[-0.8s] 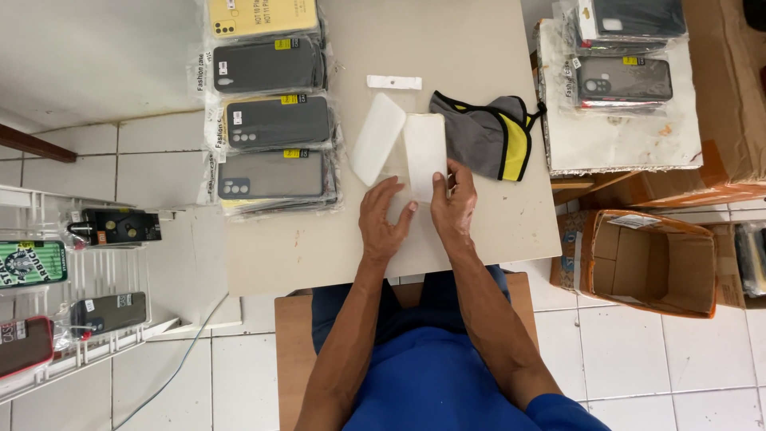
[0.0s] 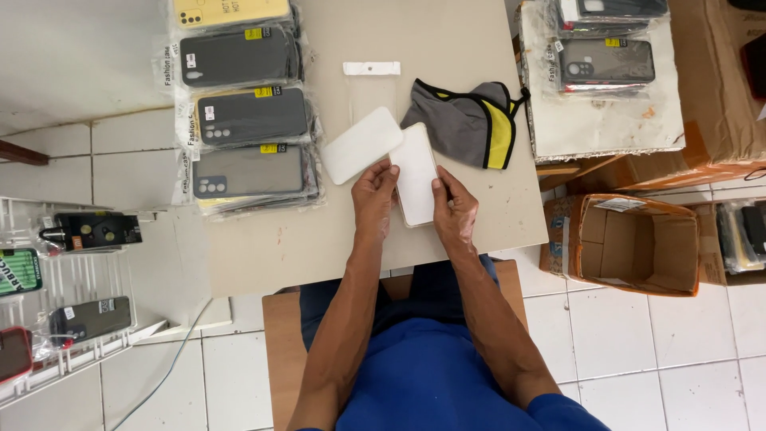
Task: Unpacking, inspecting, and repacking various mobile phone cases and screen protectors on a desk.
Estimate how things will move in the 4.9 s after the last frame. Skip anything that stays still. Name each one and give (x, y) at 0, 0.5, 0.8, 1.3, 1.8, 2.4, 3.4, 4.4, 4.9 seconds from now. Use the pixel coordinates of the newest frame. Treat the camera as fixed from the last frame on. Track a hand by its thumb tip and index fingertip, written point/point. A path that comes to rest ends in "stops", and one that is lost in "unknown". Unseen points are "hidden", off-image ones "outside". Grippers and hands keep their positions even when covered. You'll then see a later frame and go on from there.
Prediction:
white foam insert with rounded corners: (363, 145) (361, 151) (363, 150) (360, 144) (362, 142) (361, 113) (367, 111) stops
white rectangular card insert: (415, 175) (404, 190) (404, 187) (403, 183) (429, 203) (435, 204) (482, 160) (415, 180) (409, 176)
clear phone case: (414, 176) (404, 188) (403, 186) (403, 181) (425, 205) (431, 201) (385, 183) (407, 176) (407, 175)
clear plastic sleeve with white header: (373, 109) (373, 109) (373, 109) (373, 109) (346, 112) stops
left hand: (396, 166)/(391, 162) (384, 164)/(389, 161) (387, 162)/(390, 158) (377, 155)/(389, 157) (361, 147)/(370, 154) (355, 119)/(334, 97) (385, 172)/(391, 181) (380, 167)/(401, 164) (390, 169)/(404, 169)
right hand: (436, 181)/(438, 167) (424, 191)/(419, 181) (421, 191)/(415, 188) (415, 187)/(420, 184) (440, 211)/(442, 208) (444, 209)/(445, 210) (493, 173)/(487, 176) (425, 191)/(436, 168) (418, 190)/(428, 170)

